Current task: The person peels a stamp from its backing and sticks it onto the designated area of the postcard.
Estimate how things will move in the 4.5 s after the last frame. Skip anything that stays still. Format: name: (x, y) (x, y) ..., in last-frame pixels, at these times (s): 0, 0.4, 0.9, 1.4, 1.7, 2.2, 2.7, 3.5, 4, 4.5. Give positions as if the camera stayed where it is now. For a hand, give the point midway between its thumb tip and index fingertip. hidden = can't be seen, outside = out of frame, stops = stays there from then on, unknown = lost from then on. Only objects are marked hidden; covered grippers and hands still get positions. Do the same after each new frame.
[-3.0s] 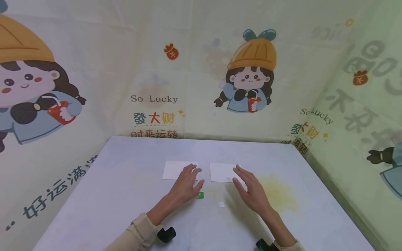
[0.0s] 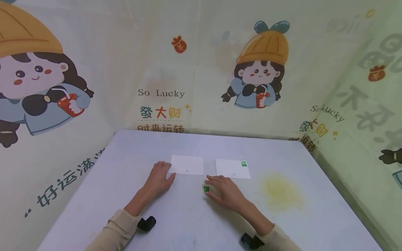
left hand: (170, 172) (170, 172) (170, 172) (170, 173) (170, 174) (170, 173) (174, 171) (186, 180) (195, 189) (200, 190)

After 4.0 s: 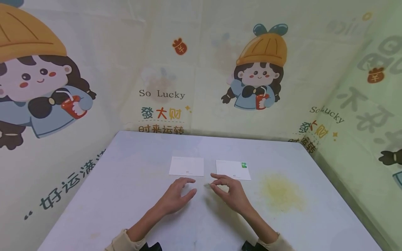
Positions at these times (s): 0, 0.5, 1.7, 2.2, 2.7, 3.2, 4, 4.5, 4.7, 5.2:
left hand: (195, 189) (199, 190) (204, 194) (203, 195) (203, 195) (204, 195) stops
right hand: (210, 188) (210, 191) (209, 187) (210, 187) (216, 186) (210, 191) (206, 196) stops

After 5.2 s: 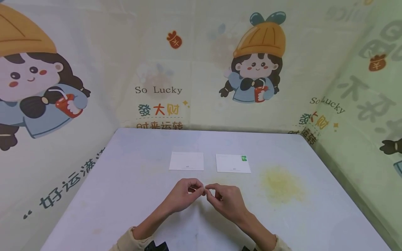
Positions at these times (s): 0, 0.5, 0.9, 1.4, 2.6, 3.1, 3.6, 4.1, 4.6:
small translucent stamp backing: hidden hidden hidden (209, 187) (215, 193) (216, 217) stops
right hand: (206, 194) (206, 194) (206, 193) (211, 188) (215, 187) (207, 196) (206, 199) (205, 201) (207, 198)

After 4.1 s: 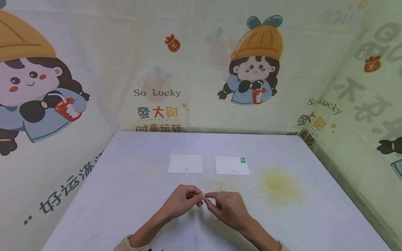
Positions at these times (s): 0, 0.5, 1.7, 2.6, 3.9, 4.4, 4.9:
green postage stamp: (204, 196) (205, 195) (206, 187) (207, 178) (203, 170) (203, 167) (201, 165)
left hand: (204, 201) (205, 200) (192, 188) (180, 176) (174, 169) (173, 168) (172, 167)
right hand: (205, 203) (206, 200) (208, 188) (210, 179) (205, 170) (205, 167) (203, 164)

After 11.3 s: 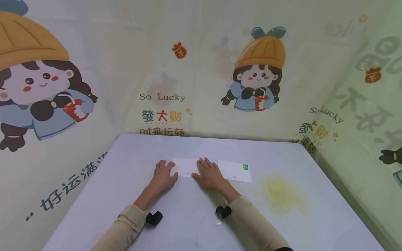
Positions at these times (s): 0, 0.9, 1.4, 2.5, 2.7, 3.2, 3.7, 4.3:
right hand: (194, 170) (195, 168) (197, 169) (199, 169) (199, 169) (199, 170) (200, 167) (204, 166)

